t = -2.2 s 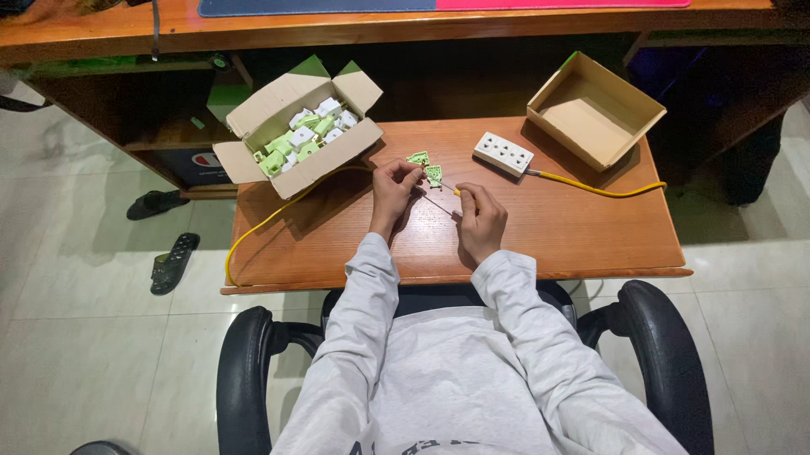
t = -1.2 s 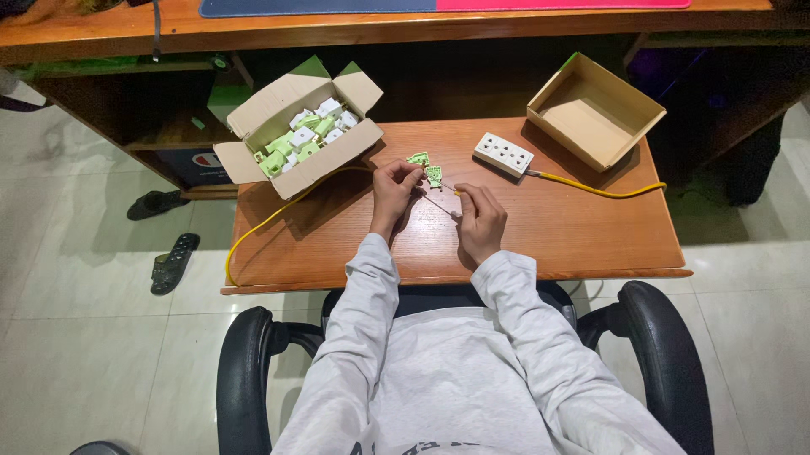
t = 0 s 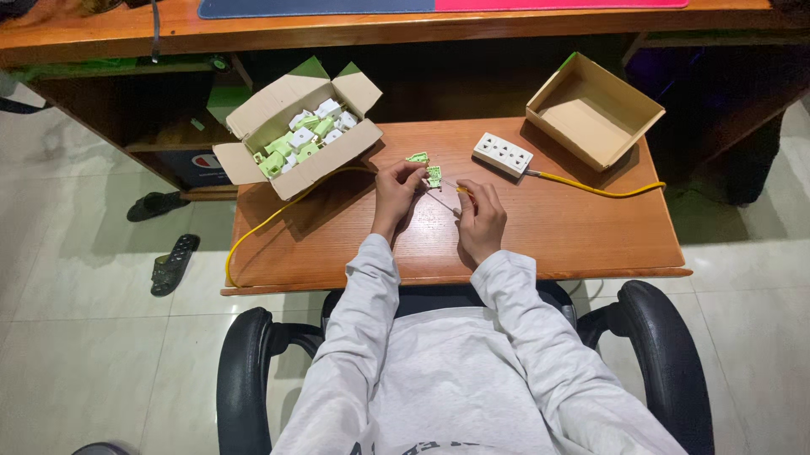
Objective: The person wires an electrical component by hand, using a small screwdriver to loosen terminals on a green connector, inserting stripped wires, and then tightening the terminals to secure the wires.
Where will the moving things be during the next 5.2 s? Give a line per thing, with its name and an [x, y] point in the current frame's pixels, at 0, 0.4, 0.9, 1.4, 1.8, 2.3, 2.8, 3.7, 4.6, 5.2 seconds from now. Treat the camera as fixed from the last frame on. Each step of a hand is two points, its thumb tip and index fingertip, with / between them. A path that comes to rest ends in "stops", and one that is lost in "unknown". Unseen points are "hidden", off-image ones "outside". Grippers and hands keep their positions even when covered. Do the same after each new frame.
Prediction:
small orange-handled screwdriver: [459, 190] [462, 185] [463, 178] [460, 175] [460, 175] [460, 175] [460, 175] [462, 177] [484, 166] [466, 181]
small metal terminal pin: [427, 172] [430, 176] [434, 181] [438, 187] [438, 186] [419, 193] hidden hidden hidden [423, 174]
left hand: [425, 169]/[426, 163] [430, 172]/[431, 150] [431, 177]/[429, 156] [439, 190]/[428, 152] [441, 192]/[433, 154] [414, 180]/[412, 161] [454, 212]/[455, 199] [411, 188]/[418, 180] [425, 175]/[423, 172] [419, 175]/[419, 162]
right hand: [461, 190]/[458, 180] [462, 185]/[461, 176] [464, 187]/[467, 169] [440, 190]/[435, 179] [439, 188]/[438, 188] [447, 190]/[448, 184] [462, 197]/[460, 186] [461, 190]/[460, 175] [503, 166]/[489, 162] [469, 177]/[467, 174]

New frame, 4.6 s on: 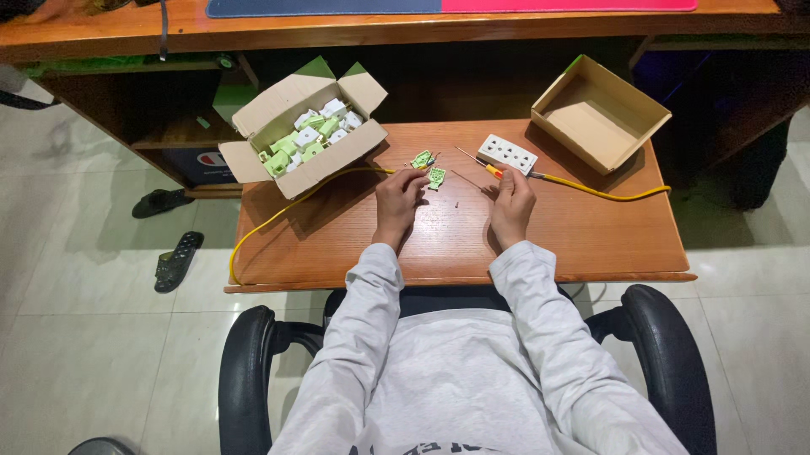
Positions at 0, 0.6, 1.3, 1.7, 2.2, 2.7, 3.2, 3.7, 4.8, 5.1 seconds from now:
small orange-handled screwdriver: [489, 168] [470, 183] [470, 185] [472, 184] [472, 182] [472, 184] [471, 184] [474, 185] stops
left hand: [429, 176]/[427, 173] [423, 176]/[423, 163] [432, 182]/[425, 168] [436, 190]/[433, 176] [437, 190]/[435, 178] [429, 183]/[426, 170] [437, 189]/[431, 176] stops
right hand: [507, 169]/[494, 164] [473, 179]/[471, 176] [476, 179]/[472, 177] [476, 180]/[472, 177] [479, 179]/[474, 175] [477, 179]/[473, 177] [477, 181]/[472, 177] [483, 181]/[477, 179] [485, 178]/[478, 177] [489, 177]/[481, 176]

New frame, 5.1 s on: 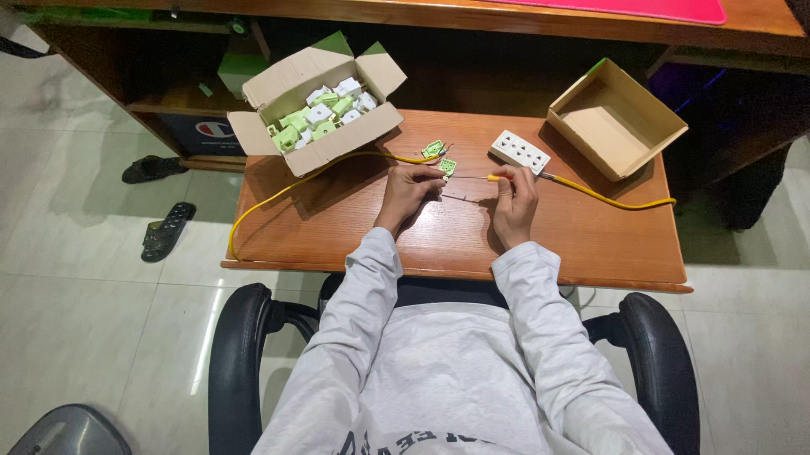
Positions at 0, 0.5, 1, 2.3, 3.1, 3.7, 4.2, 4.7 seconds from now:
small orange-handled screwdriver: [492, 178] [487, 180] [486, 184] [493, 183] [485, 187] [501, 177] [518, 186] [683, 442]
left hand: [448, 185]/[449, 172] [448, 187]/[449, 176] [447, 187]/[448, 175] [449, 189]/[448, 177] [450, 190]/[451, 179] [441, 180]/[443, 170] [435, 167]/[436, 158] [430, 156]/[435, 141]
right hand: [504, 173]/[495, 172] [498, 173]/[497, 170] [488, 172]/[501, 185] [483, 176]/[500, 170] [487, 175]/[500, 184] [512, 172]/[511, 171] [530, 174]/[525, 178] [681, 443]/[675, 432]

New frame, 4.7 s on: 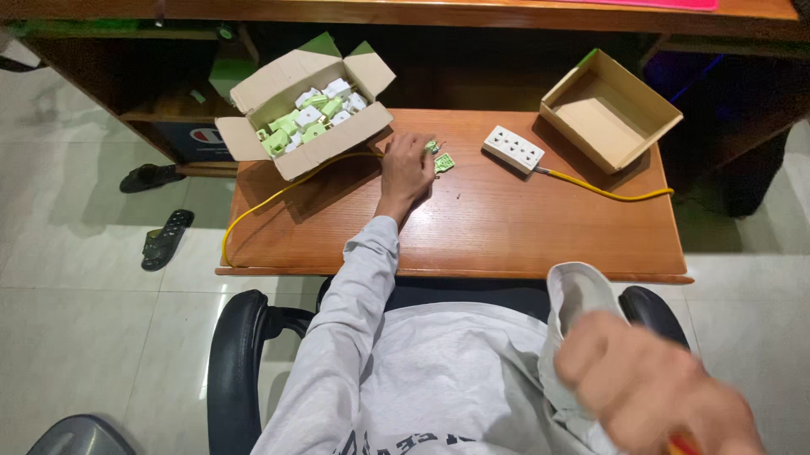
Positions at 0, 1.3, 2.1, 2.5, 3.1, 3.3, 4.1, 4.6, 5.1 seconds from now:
small orange-handled screwdriver: [681, 444] [515, 172] [480, 171] [477, 172] [478, 174] [480, 172] [489, 169] [478, 172] [477, 171]
left hand: [427, 153]/[432, 138] [434, 179]/[437, 174] [439, 164]/[439, 160] [438, 166]/[439, 159] [437, 168]/[439, 163] [438, 170]/[439, 166] [426, 173]/[422, 161] [417, 165]/[426, 155] [427, 164]/[438, 160]
right hand: [678, 445]/[674, 433] [518, 188]/[483, 196] [479, 165]/[489, 161] [477, 167]/[485, 165] [478, 166]/[487, 166] [481, 164]/[488, 166] [493, 161]/[499, 164] [478, 166]/[484, 166] [478, 169]/[482, 165]

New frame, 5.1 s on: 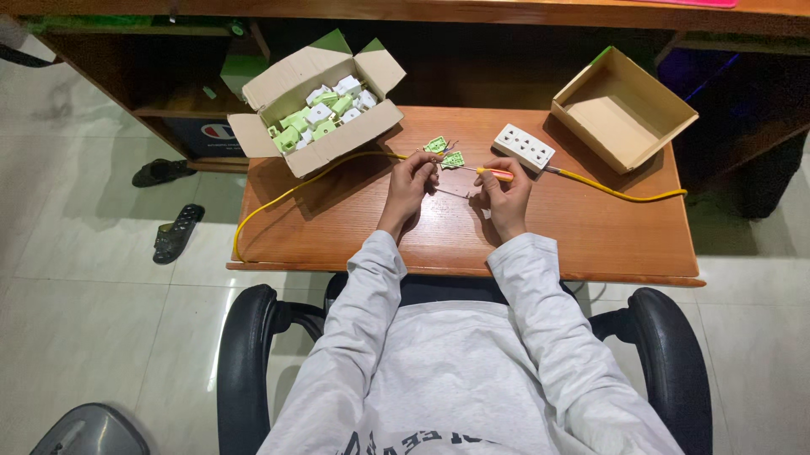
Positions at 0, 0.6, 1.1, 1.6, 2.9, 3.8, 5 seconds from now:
left hand: [431, 163]/[442, 158] [434, 165]/[442, 159] [437, 167]/[443, 162] [436, 166]/[442, 161] [437, 167]/[443, 162] [438, 168]/[443, 162] [448, 178]/[447, 167]
right hand: [482, 167]/[486, 164] [485, 162]/[495, 169] [494, 160]/[497, 164] [490, 159]/[496, 165] [484, 162]/[497, 167] [483, 162]/[499, 158] [467, 178]/[470, 171]

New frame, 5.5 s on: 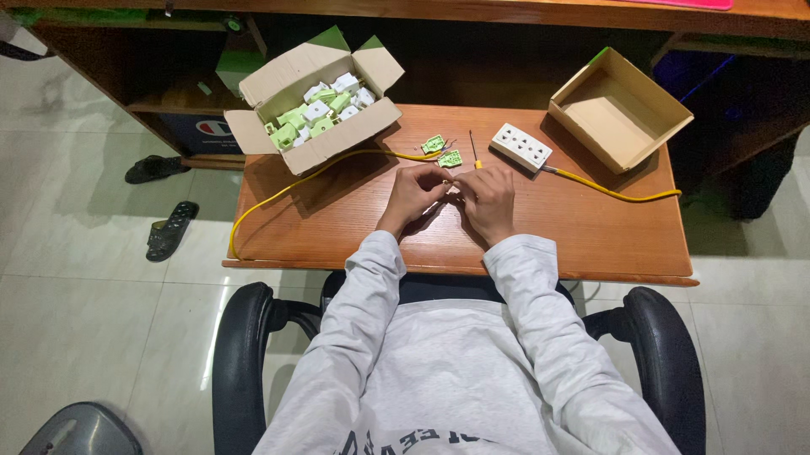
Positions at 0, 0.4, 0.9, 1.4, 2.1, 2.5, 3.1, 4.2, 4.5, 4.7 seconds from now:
green plug housing half: [433, 144] [439, 141] [438, 142] [431, 133] [440, 126] [444, 165] [444, 180] stops
small metal terminal pin: [451, 181] [457, 174] [461, 173] [461, 173] [462, 173] [465, 170] [463, 168] hidden hidden hidden
left hand: [450, 187]/[455, 175] [439, 155]/[442, 141] [437, 149]/[438, 143] [429, 144]/[429, 131] [441, 134]/[437, 111] [440, 170]/[443, 155] [440, 188]/[444, 169] [448, 169]/[452, 161] [444, 170]/[451, 159] [436, 164]/[445, 154]
right hand: [454, 180]/[454, 178] [461, 176]/[462, 176] [463, 175]/[464, 175] [464, 175]/[465, 176] [465, 175]/[467, 175] [468, 171]/[470, 172] [465, 169]/[467, 170] [465, 161]/[467, 161] stops

